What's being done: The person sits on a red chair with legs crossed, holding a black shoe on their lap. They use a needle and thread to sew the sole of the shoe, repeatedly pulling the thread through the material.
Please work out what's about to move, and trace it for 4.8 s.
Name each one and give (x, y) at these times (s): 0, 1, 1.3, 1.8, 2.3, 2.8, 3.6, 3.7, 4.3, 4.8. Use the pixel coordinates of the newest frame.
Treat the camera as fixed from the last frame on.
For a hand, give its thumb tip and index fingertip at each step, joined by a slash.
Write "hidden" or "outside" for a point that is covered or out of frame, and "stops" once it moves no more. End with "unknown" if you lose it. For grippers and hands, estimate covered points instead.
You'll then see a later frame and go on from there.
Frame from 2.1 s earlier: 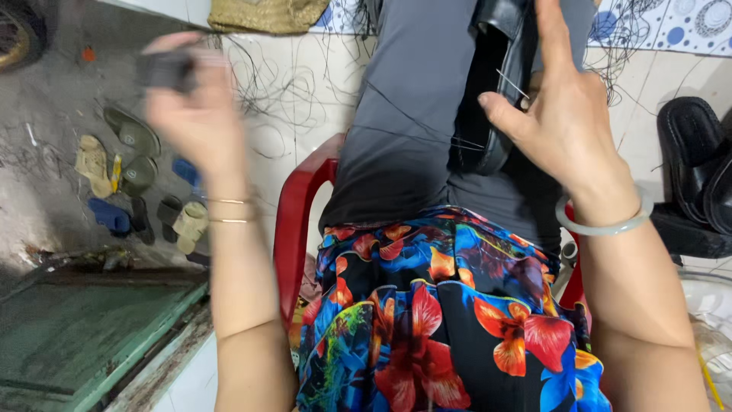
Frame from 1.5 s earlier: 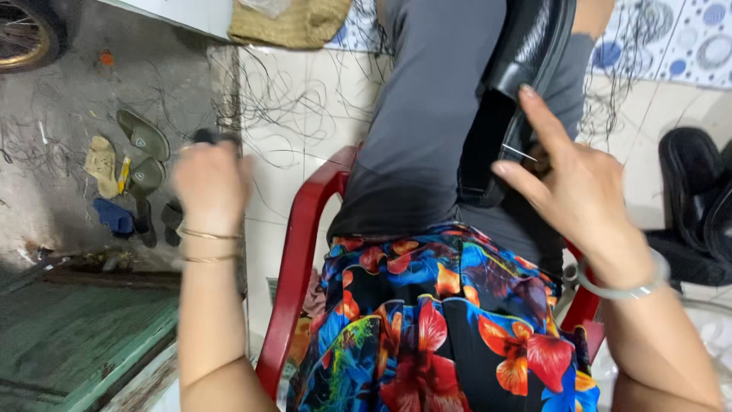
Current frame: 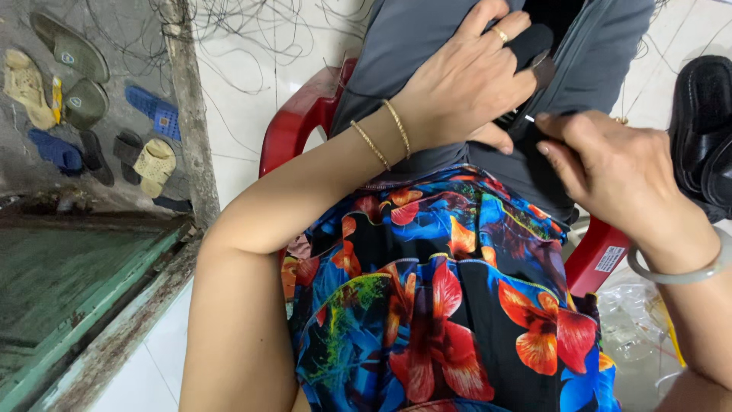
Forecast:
black leather sandal: (555, 46) (559, 43) (559, 53) outside outside outside outside outside outside (586, 2)
wooden-handled sewing awl: (547, 126) (614, 177) (634, 192) (588, 139) (588, 150) (596, 146) (618, 159) (620, 161) (656, 176) (720, 115)
black sewing thread: (372, 97) (522, 135) (572, 148) (506, 102) (487, 61) (519, 101) (479, 48) (462, 40) (497, 60) (502, 83)
left hand: (505, 151)/(510, 77) (495, 155)/(497, 117) (522, 126)/(499, 118) (476, 62)/(434, 19) (487, 111)/(460, 130) (483, 127)/(442, 134) (578, 188)/(562, 169) (533, 148)/(557, 75) outside (550, 146)/(501, 140)
right hand: (547, 144)/(550, 127) (583, 158)/(551, 94) (655, 223)/(642, 175) (567, 155)/(564, 152) (549, 141)/(555, 145) (547, 142)/(554, 145) (574, 176)/(530, 157) (618, 164)/(618, 120) (681, 160)/(640, 181) (646, 108)/(677, 84)

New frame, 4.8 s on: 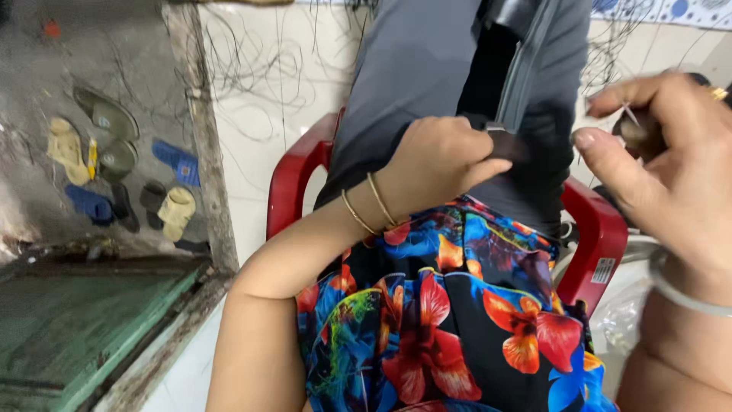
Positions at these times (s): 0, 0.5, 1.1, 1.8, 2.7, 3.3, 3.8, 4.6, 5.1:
black leather sandal: (509, 51) (495, 75) (514, 66) (498, 75) (509, 75) (514, 53) stops
wooden-handled sewing awl: (638, 130) (522, 146) (525, 147) (528, 151) (608, 173) (567, 168) (555, 170) (684, 129) (634, 131)
black sewing thread: (454, 118) (461, 134) (482, 141) (368, 92) (541, 155) (464, 116) (443, 59) (448, 40) (446, 117)
left hand: (506, 166)/(464, 164) (457, 148)/(426, 85) (483, 175)/(483, 108) (467, 138)/(480, 129) (484, 140)/(516, 116) (419, 76)/(388, 53) (470, 127)/(452, 157) (470, 129)/(448, 140) (392, 80)/(410, 54)
right hand: (578, 129)/(601, 108) (551, 168)/(520, 131) (538, 170)/(525, 139) (514, 158)/(528, 114) (618, 192)/(588, 149) (530, 170)/(546, 154) (563, 133)/(542, 138) (645, 129)/(679, 84) (597, 117)/(593, 121)

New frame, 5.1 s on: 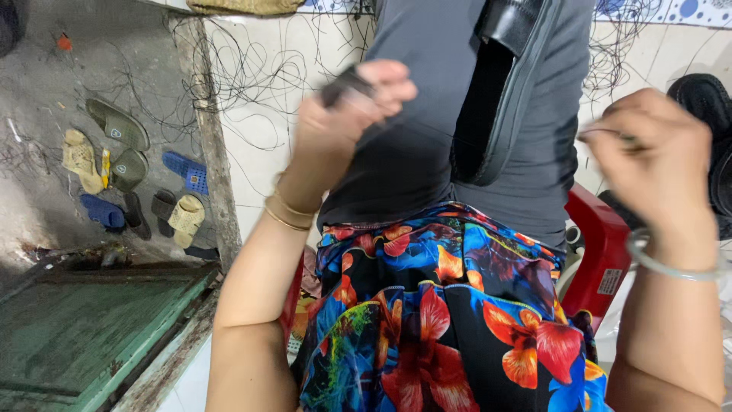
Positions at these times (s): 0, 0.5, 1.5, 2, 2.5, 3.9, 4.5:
black leather sandal: (503, 69) (503, 69) (517, 43) (490, 99) (500, 113) (481, 120) (487, 120)
wooden-handled sewing awl: (629, 141) (644, 191) (641, 109) (639, 78) (498, 199) (500, 197) (494, 195)
black sewing thread: (440, 132) (462, 137) hidden hidden (459, 192) hidden (462, 182)
left hand: (384, 100)/(402, 74) (413, 62)/(445, 48) (502, 174)/(447, 174) (405, 204)/(384, 201) (471, 228)/(449, 163) (445, 191)/(438, 206) (462, 200)/(441, 193)
right hand: (593, 128)/(588, 131) (685, 146)/(646, 178) outside (625, 76)/(622, 40) (524, 222)/(498, 184) (497, 206)/(510, 198) (496, 202)/(493, 169)

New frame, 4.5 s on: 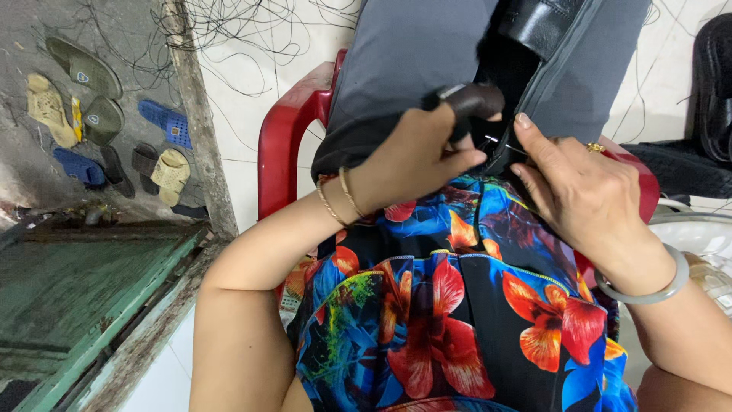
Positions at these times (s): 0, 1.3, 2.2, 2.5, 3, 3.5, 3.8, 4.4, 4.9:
black leather sandal: (528, 57) (541, 48) (541, 48) (541, 48) (541, 48) (540, 47) (538, 49) (545, 42) (543, 41)
wooden-handled sewing awl: (522, 153) (572, 188) (616, 202) (655, 186) (544, 145) (535, 153) (532, 154) (530, 150) (539, 155)
black sewing thread: (486, 137) (449, 82) (446, 77) (456, 118) (398, 94) (491, 143) (489, 145) hidden hidden
left hand: (484, 159)/(461, 150) (490, 166)/(453, 170) outside outside/(395, 25) outside/(169, 6) (495, 186)/(473, 117) (493, 186)/(471, 122) (501, 184)/(486, 119) (497, 184)/(491, 113)
right hand: (522, 162)/(523, 122) (557, 158)/(542, 165) (647, 176)/(627, 201) (671, 174)/(644, 200) (572, 180)/(554, 130) (573, 181)/(542, 138) (572, 183)/(541, 136) (573, 179)/(540, 138) (539, 176)/(538, 152)

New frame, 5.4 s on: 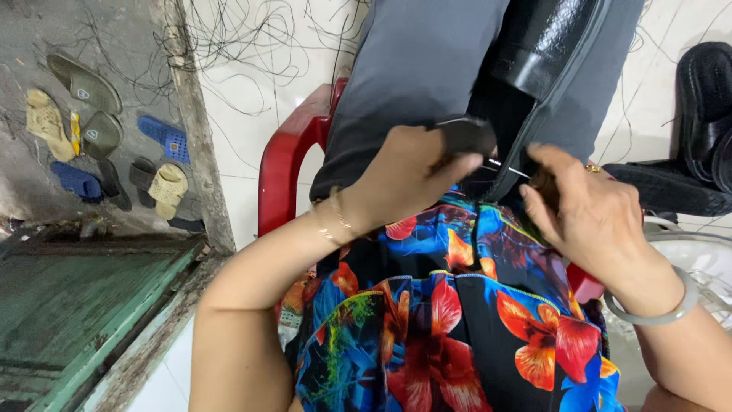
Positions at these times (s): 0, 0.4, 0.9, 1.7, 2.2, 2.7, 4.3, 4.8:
black leather sandal: (532, 80) (531, 77) (517, 87) (517, 85) (517, 85) (521, 90) (521, 82) (533, 78)
wooden-handled sewing awl: (541, 181) (547, 180) (611, 237) (561, 196) (554, 223) hidden (561, 91) (562, 119)
black sewing thread: (487, 164) (494, 166) (539, 203) (476, 130) (474, 123) (524, 171) (392, 107) (459, 164)
left hand: (485, 168)/(480, 167) (488, 189)/(448, 180) (488, 167)/(458, 163) (444, 82)/(402, 114) (537, 247)/(523, 232) (486, 171)/(445, 167) outside (334, 140)/(331, 161)
right hand: (528, 187)/(540, 153) (572, 188)/(538, 142) (607, 256)/(591, 223) (529, 176)/(531, 185) (539, 203)/(509, 182) (668, 144)/(667, 122) (510, 103)/outside (516, 113)/(632, 11)

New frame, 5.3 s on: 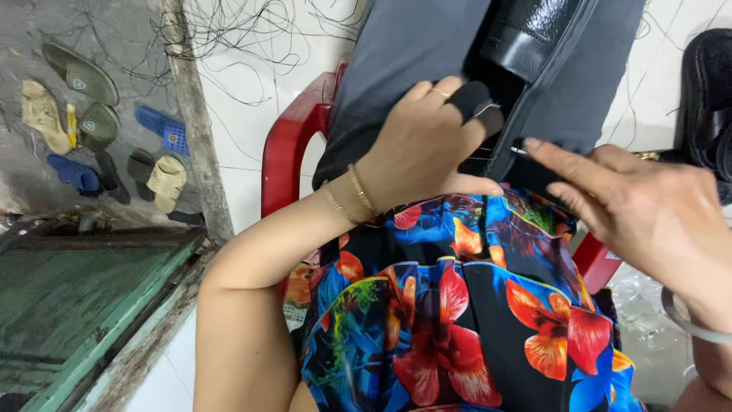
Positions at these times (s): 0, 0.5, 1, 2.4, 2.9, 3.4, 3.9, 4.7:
wooden-handled sewing awl: (528, 154) (521, 153) (516, 161) hidden (590, 201) (557, 197) (578, 204) (616, 217)
black sewing thread: (480, 154) (484, 157) (482, 160) hidden hidden (487, 131) (520, 161) (476, 155)
left hand: (501, 197)/(470, 127) (503, 190)/(473, 135) (487, 201)/(505, 123) (492, 171)/(495, 155) (456, 131)/(458, 130) (478, 160)/(458, 157) (457, 161)/(412, 155) (432, 77)/(424, 87)
right hand: (558, 186)/(539, 137) (553, 183)/(527, 137) (549, 188)/(521, 156) (589, 203)/(552, 152) (575, 198)/(569, 207) (560, 169)/(539, 169) unknown

